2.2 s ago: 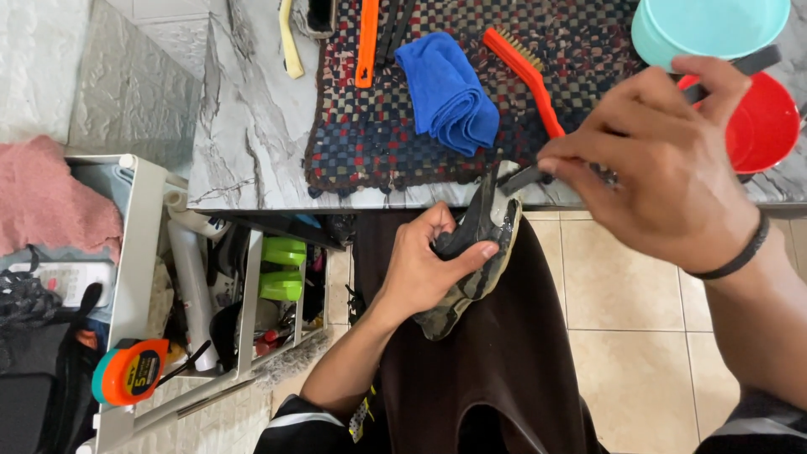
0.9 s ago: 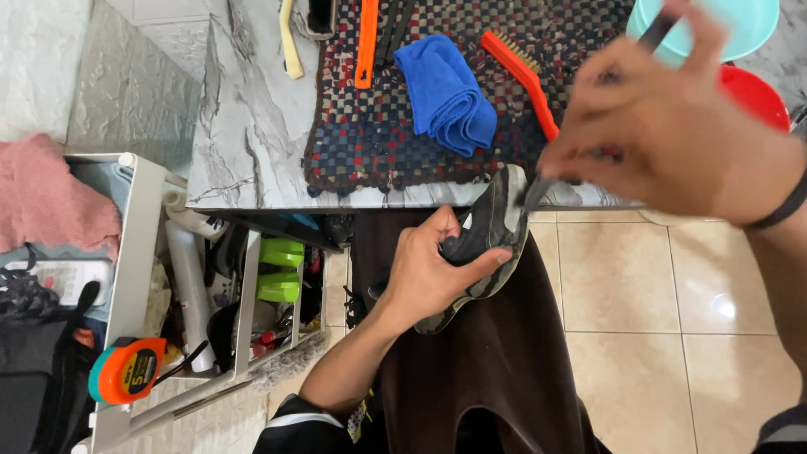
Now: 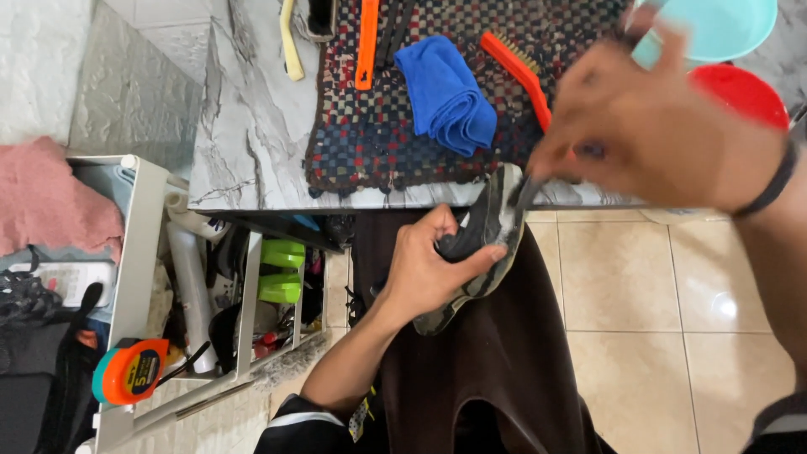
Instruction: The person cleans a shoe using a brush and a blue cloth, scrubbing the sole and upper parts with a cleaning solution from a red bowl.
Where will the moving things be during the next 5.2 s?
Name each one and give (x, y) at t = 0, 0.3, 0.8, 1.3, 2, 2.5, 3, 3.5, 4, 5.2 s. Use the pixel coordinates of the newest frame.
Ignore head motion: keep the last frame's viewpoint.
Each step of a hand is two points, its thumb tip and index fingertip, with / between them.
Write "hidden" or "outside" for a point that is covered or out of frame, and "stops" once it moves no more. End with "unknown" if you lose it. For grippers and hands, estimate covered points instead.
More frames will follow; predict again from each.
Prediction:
black and grey sneaker with cream sole: (479, 247) (481, 248) (477, 251) (477, 246) (481, 243) (477, 232) (478, 221) (474, 224) (465, 231) (477, 241)
small black brush: (586, 107) (591, 105) (566, 159) (586, 123) (667, 85) (736, 46) (794, 14) (779, 128) (788, 123) (639, 102)
left hand: (500, 248)/(439, 249) (500, 252)/(438, 250) (493, 253)/(440, 250) (497, 250)/(437, 250) (490, 251)/(433, 250) (484, 242)/(437, 238) (473, 224)/(426, 233) (482, 228)/(422, 237) (433, 210)/(414, 220) (445, 204)/(476, 202)
right hand: (543, 161)/(544, 171) (541, 178)/(540, 172) (521, 218)/(521, 229) (537, 185)/(540, 182) (619, 78)/(631, 73) unknown

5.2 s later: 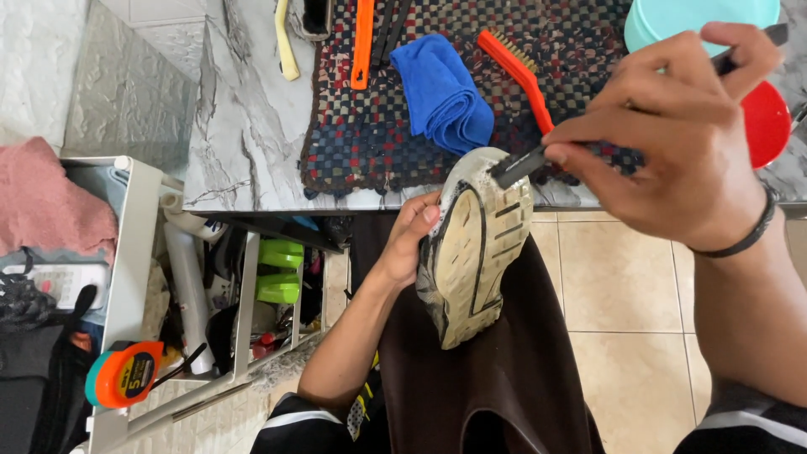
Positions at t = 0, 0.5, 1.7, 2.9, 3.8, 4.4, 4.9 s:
small black brush: (634, 107) (793, 12) (773, 124) (609, 128) (567, 158) (575, 136) (565, 156)
left hand: (439, 209)/(471, 207) (424, 206)/(455, 197) (433, 203)/(458, 205) (460, 204)/(477, 217) (461, 198)/(465, 223) (460, 198)/(475, 218) (458, 199)/(462, 223)
right hand: (543, 137)/(563, 135) (798, 17)/(776, 8) (774, 135)/(769, 112) (532, 180)/(545, 172) (506, 194)/(520, 197) (506, 190)/(517, 189) (506, 205)/(510, 199)

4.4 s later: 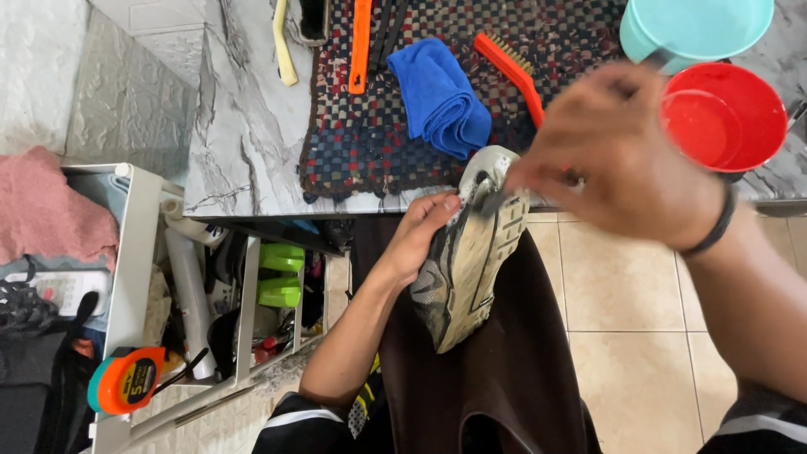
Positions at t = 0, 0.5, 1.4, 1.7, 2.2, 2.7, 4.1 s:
small black brush: (574, 132) (564, 152) (581, 134) (557, 169) (550, 171) (546, 172) (583, 140)
left hand: (459, 197)/(475, 217) (458, 198)/(463, 221) (453, 199)/(456, 220) (455, 196)/(459, 223) (453, 193)/(463, 215) (448, 191)/(466, 206) (444, 201)/(474, 216)
right hand: (506, 188)/(516, 186) (505, 202)/(510, 196) (514, 184)/(524, 179) (508, 191)/(511, 196) (503, 205)/(498, 212) (496, 205)/(493, 214) (517, 195)/(523, 188)

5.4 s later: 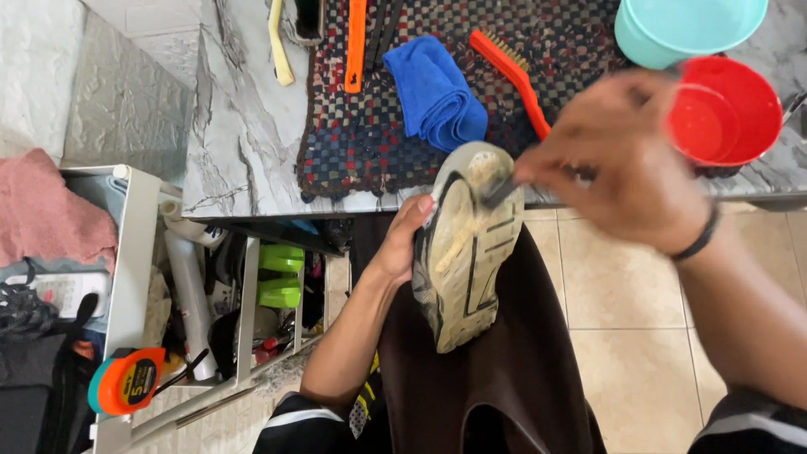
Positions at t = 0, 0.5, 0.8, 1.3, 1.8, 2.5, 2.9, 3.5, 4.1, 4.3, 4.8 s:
black and grey sneaker with cream sole: (467, 246) (461, 240) (461, 240) (463, 242) (461, 241) (451, 237) (446, 238) (449, 238) (447, 234) stops
small black brush: (585, 132) (589, 141) (564, 171) (579, 156) (584, 150) (593, 148) (594, 141) (527, 128) (516, 124) stops
left hand: (433, 199)/(466, 211) (424, 205)/(455, 212) (423, 207)/(457, 215) (426, 209)/(461, 212) (422, 206)/(455, 213) (405, 208)/(448, 196) (400, 205)/(435, 208) (408, 188)/(448, 189) (406, 182)/(443, 177) (405, 177)/(443, 173) (402, 174)/(440, 169)
right hand: (519, 177)/(528, 165) (529, 175)/(534, 166) (525, 185)/(526, 183) (526, 167)/(528, 162) (530, 168)/(532, 164) (537, 162)/(541, 159) (543, 145)/(547, 148) (528, 134)/(523, 109) (503, 123)/(498, 99) (521, 128)/(512, 106) (522, 167)/(513, 131)

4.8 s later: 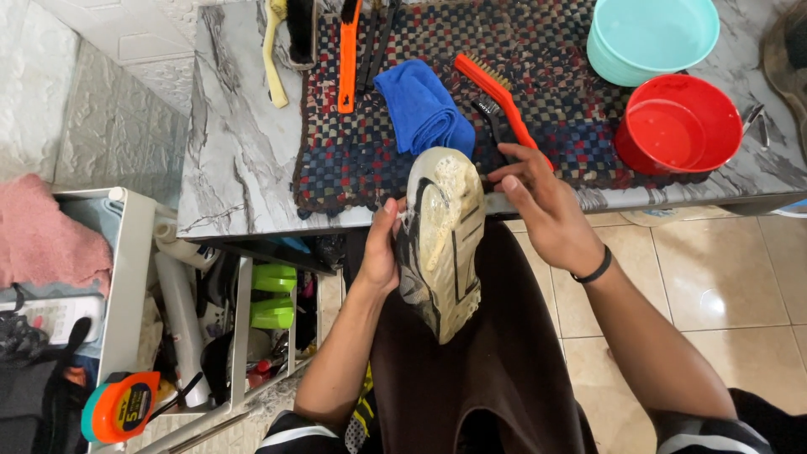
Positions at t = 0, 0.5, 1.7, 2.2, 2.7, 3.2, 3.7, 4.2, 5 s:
black and grey sneaker with cream sole: (441, 242) (436, 245) (429, 241) (437, 240) (432, 238) (427, 224) (437, 230) (431, 178) (441, 158)
blue cloth: (424, 110) (424, 110) (491, 166) (478, 168) (465, 177) (430, 221) (464, 69) (438, 57) (438, 57)
left hand: (397, 189)/(432, 184) (393, 207)/(427, 203) (389, 189)/(430, 219) (383, 182)/(432, 199) (388, 183)/(426, 217) (377, 169)/(412, 207) (374, 172)/(422, 170) (336, 199)/(365, 187) (249, 310)/(232, 312)
right hand: (511, 179)/(501, 146) (432, 138)/(441, 90) (496, 187)/(470, 140) (477, 166)/(470, 146) (483, 167)/(468, 144) (433, 255)/(411, 236) (482, 113)/(496, 57) (435, 208)/(472, 97) (454, 167)/(476, 80)

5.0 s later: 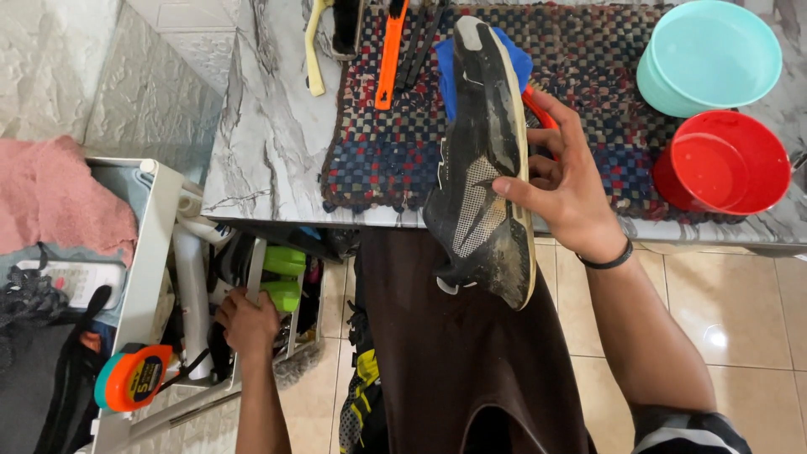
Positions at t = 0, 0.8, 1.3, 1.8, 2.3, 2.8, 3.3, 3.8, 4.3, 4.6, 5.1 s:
black and grey sneaker with cream sole: (484, 170) (448, 222) (442, 209) (460, 191) (457, 194) (467, 200) (472, 206) (479, 215) stops
small black brush: (547, 167) (547, 167) (545, 150) (749, 90) (772, 174) (768, 182) (746, 138) (613, 89) (622, 79) (603, 112) (595, 121)
left hand: (260, 293)/(243, 292) (447, 258)/(431, 182) (414, 216)/(419, 160) (426, 201)/(447, 149) (422, 202)/(442, 155) (436, 200)/(451, 147) (442, 205)/(470, 157) (459, 212)/(485, 160) (475, 216)/(497, 155) stops
right hand: (498, 181)/(531, 94) (476, 235)/(491, 151) (540, 161)/(557, 161) (752, 81)/(753, 82) (777, 167)/(773, 162) (760, 185)/(763, 176) (742, 140)/(733, 137) (547, 119)/(551, 119) (543, 121)/(551, 124) (544, 143)/(547, 150) (539, 154)/(540, 160)

